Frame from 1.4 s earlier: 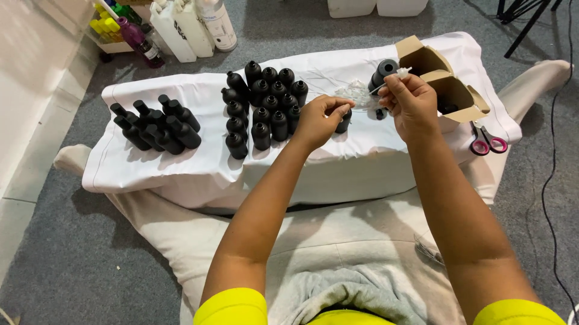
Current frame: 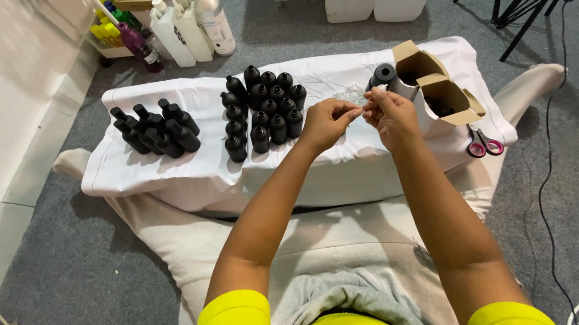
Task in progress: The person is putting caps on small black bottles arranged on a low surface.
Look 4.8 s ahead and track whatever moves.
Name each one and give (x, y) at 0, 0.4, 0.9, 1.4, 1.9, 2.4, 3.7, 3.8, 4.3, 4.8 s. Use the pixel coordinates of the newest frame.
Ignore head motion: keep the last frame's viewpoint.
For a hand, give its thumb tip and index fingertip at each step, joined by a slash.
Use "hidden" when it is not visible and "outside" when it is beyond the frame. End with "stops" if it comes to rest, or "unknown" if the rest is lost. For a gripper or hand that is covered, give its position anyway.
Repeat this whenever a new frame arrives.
white spray pump with dip tube: (378, 91) (380, 91) (373, 104) (397, 84) (400, 78) (411, 70) (363, 86) (360, 87) (360, 85) (363, 82)
left hand: (358, 110)/(358, 107) (357, 113)/(356, 110) (360, 106)/(359, 103) (347, 121)/(348, 113) (341, 128)/(347, 119) (341, 118)/(333, 102) (344, 130)/(343, 99) (346, 131)/(345, 100) stops
right hand: (374, 89)/(367, 95) (375, 88)/(370, 88) (374, 93)/(371, 94) (399, 78)/(403, 77) (394, 74)/(400, 71) (404, 66)/(410, 62) (355, 89)/(360, 80) (354, 88)/(355, 79) (355, 89)/(354, 76) (359, 83)/(358, 73)

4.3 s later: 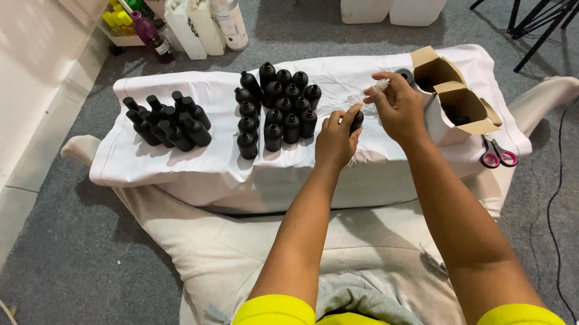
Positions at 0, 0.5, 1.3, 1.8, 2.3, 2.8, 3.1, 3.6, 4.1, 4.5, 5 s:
white spray pump with dip tube: (379, 87) (382, 84) (373, 93) (370, 97) (370, 99) (369, 100) (371, 99) (371, 97) (366, 101) stops
right hand: (373, 90)/(373, 78) (378, 85)/(378, 75) (370, 91)/(366, 88) (366, 96)/(362, 94) (366, 97)/(361, 96) (366, 100)/(363, 97) (371, 100)/(368, 99) (371, 96)/(374, 95) (364, 105)/(367, 101) (365, 97)/(362, 98) (364, 99)/(364, 97)

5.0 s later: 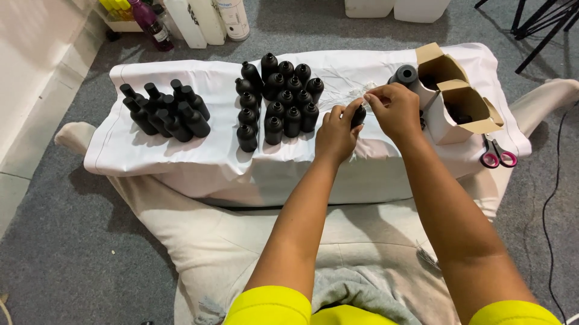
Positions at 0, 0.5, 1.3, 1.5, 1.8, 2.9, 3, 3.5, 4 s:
white spray pump with dip tube: (368, 97) (365, 101) (364, 103) (363, 103) (362, 104) (358, 108) stops
left hand: (359, 127)/(360, 101) (360, 128)/(359, 103) (361, 128)/(358, 103) (360, 128)/(358, 103) (360, 128)/(358, 102) (360, 129)/(353, 105) (361, 129)/(353, 105) (360, 120)/(357, 100) (359, 114)/(357, 108)
right hand: (368, 95)/(369, 93) (366, 99)/(368, 98) (366, 101)/(365, 98) (366, 103)/(365, 98) (364, 102)/(365, 99) (361, 106)/(361, 99) (362, 104)/(361, 99) (362, 108)/(362, 103) (362, 107)/(362, 104)

